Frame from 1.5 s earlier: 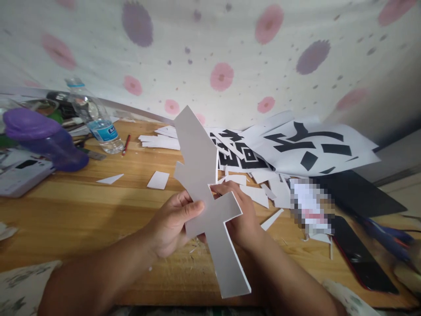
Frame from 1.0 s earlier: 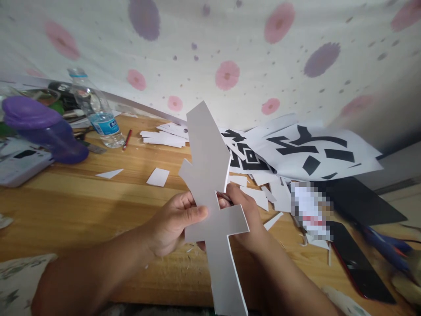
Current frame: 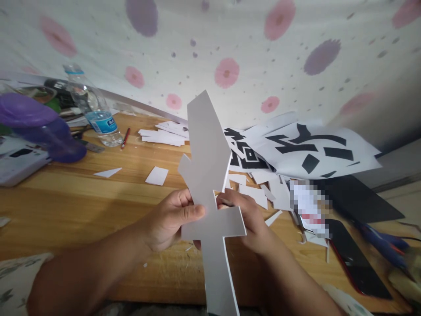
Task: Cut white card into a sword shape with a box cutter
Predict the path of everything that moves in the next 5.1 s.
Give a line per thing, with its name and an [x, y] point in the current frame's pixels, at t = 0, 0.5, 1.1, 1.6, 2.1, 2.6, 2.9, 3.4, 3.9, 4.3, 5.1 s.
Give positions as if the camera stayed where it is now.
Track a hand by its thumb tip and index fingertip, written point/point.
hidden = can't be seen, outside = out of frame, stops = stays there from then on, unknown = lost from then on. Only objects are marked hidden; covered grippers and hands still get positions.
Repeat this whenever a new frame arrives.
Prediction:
white sword-shaped card: [207, 191] [206, 193] [209, 194] [206, 192] [205, 184] [204, 193] [194, 188] [198, 192] [201, 194] stops
black box cutter: [224, 201] [224, 198] [227, 205] [231, 200] [244, 187] [239, 193] [228, 191] [217, 202] [219, 205] [225, 202] [221, 215]
left hand: [207, 208]/[215, 209] [209, 211]/[221, 205] [209, 213]/[220, 212] [208, 208]/[218, 205] [212, 212]/[213, 207] [206, 195]/[211, 191] [202, 191]/[200, 191] [202, 191]/[198, 191] [203, 193]/[203, 196] [205, 201]/[204, 204] [204, 200]/[204, 200]
right hand: [219, 207]/[214, 214] [217, 197]/[216, 204] [215, 209]/[218, 219] [221, 200]/[218, 208] [228, 191]/[229, 201] [226, 196]/[224, 197] [217, 195]/[217, 192] [211, 204]/[209, 204] [211, 205]/[211, 203] [218, 200]/[216, 199] [215, 209]/[210, 209]

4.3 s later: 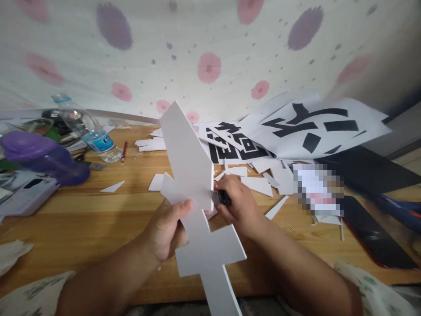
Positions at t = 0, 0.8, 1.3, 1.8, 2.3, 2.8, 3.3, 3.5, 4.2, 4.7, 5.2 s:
black box cutter: [224, 197] [221, 211] [222, 205] [228, 193] [223, 208] [228, 198] [225, 209] [226, 207] [225, 202] [230, 201] [229, 205]
left hand: [198, 201]/[201, 203] [199, 200]/[201, 199] [202, 203]/[202, 196] [204, 211]/[205, 204] [202, 205]/[204, 198] [205, 211]/[206, 207] [203, 210]/[207, 202] [205, 214]/[209, 209] [205, 209]/[209, 208] [209, 214]/[208, 207] [208, 217]/[208, 215]
right hand: [217, 197]/[215, 197] [215, 206]/[210, 207] [217, 200]/[212, 201] [224, 194]/[219, 192] [216, 202]/[213, 205] [223, 197]/[219, 197] [218, 204]/[213, 205] [219, 201]/[214, 200] [218, 198]/[215, 198] [224, 196]/[220, 197] [224, 200]/[219, 199]

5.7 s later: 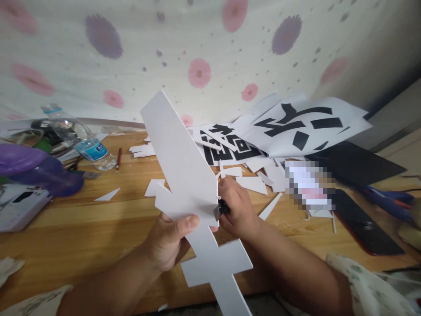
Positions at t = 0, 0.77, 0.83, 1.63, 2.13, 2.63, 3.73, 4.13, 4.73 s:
black box cutter: [223, 208] [230, 201] [230, 200] [238, 171] [233, 195] [236, 192] [221, 203] [224, 200] [224, 191]
left hand: [201, 217]/[203, 211] [206, 225]/[209, 218] [206, 227]/[209, 220] [201, 219]/[202, 213] [197, 202]/[199, 196] [200, 197]/[200, 196] [197, 211]/[204, 215] [201, 214]/[211, 215] [202, 210]/[210, 213]
right hand: [216, 202]/[213, 203] [222, 197]/[218, 197] [222, 195]/[219, 196] [228, 168]/[232, 171] [218, 182]/[218, 188] [220, 189]/[221, 191] [219, 201]/[214, 202] [220, 198]/[217, 199] [219, 192]/[218, 191]

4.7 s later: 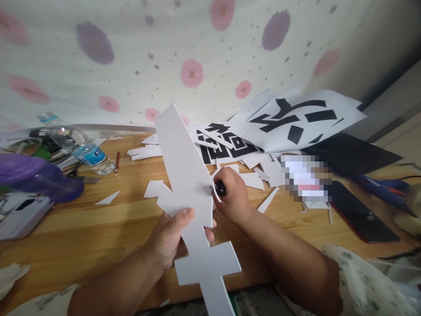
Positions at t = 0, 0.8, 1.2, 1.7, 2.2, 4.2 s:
black box cutter: [220, 188] [215, 194] [212, 200] [215, 199] [213, 203] [210, 202]
left hand: [196, 207]/[206, 210] [190, 195]/[194, 197] [188, 199]/[195, 208] [194, 203]/[200, 207] [192, 202]/[198, 209] [187, 197]/[192, 202]
right hand: [215, 189]/[213, 189] [211, 197]/[209, 195] [208, 201]/[205, 200] [213, 199]/[211, 199] [213, 203]/[210, 203] [205, 204]/[202, 201]

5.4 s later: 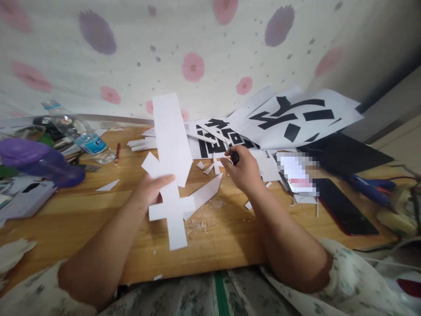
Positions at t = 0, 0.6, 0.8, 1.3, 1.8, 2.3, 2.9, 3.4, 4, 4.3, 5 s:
white sword-shaped card: hidden [196, 190] [194, 193] [188, 197] [186, 200] [193, 197] [172, 182] [160, 191] [195, 192] [195, 197] [194, 198]
black box cutter: [234, 157] [231, 162] [231, 165] [225, 164] [221, 168] [235, 167] [242, 151] [205, 161] [254, 168] [240, 209] [232, 219]
right hand: [223, 160]/[226, 157] [220, 164]/[217, 154] [219, 166]/[216, 161] [219, 167]/[218, 167] [216, 171]/[214, 155] [234, 150]/[227, 144] [245, 144]/[238, 133] [209, 163]/[214, 145] [230, 157]/[226, 155] [209, 199]/[206, 190] [209, 210]/[202, 200]

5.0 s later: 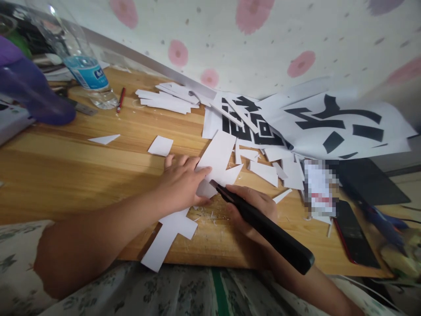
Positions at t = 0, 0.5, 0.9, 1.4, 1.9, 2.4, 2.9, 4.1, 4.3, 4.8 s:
black box cutter: [262, 225] [256, 231] [256, 236] [260, 252] [254, 257] [257, 243] [249, 249] [248, 225] [248, 225] [257, 245]
left hand: [210, 198]/[209, 171] [210, 198]/[210, 171] [211, 199]/[210, 171] [213, 198]/[210, 170] [210, 198]/[210, 170] [208, 187]/[207, 167] [206, 189]/[206, 168] [206, 191]/[205, 171] stops
right hand: [229, 204]/[226, 190] [227, 205]/[219, 190] [227, 208]/[219, 195] [231, 218]/[222, 202] [230, 224]/[224, 208] [227, 213]/[221, 199] [226, 217]/[220, 202] [219, 199]/[215, 185] [220, 199]/[213, 185] [226, 213]/[220, 200]

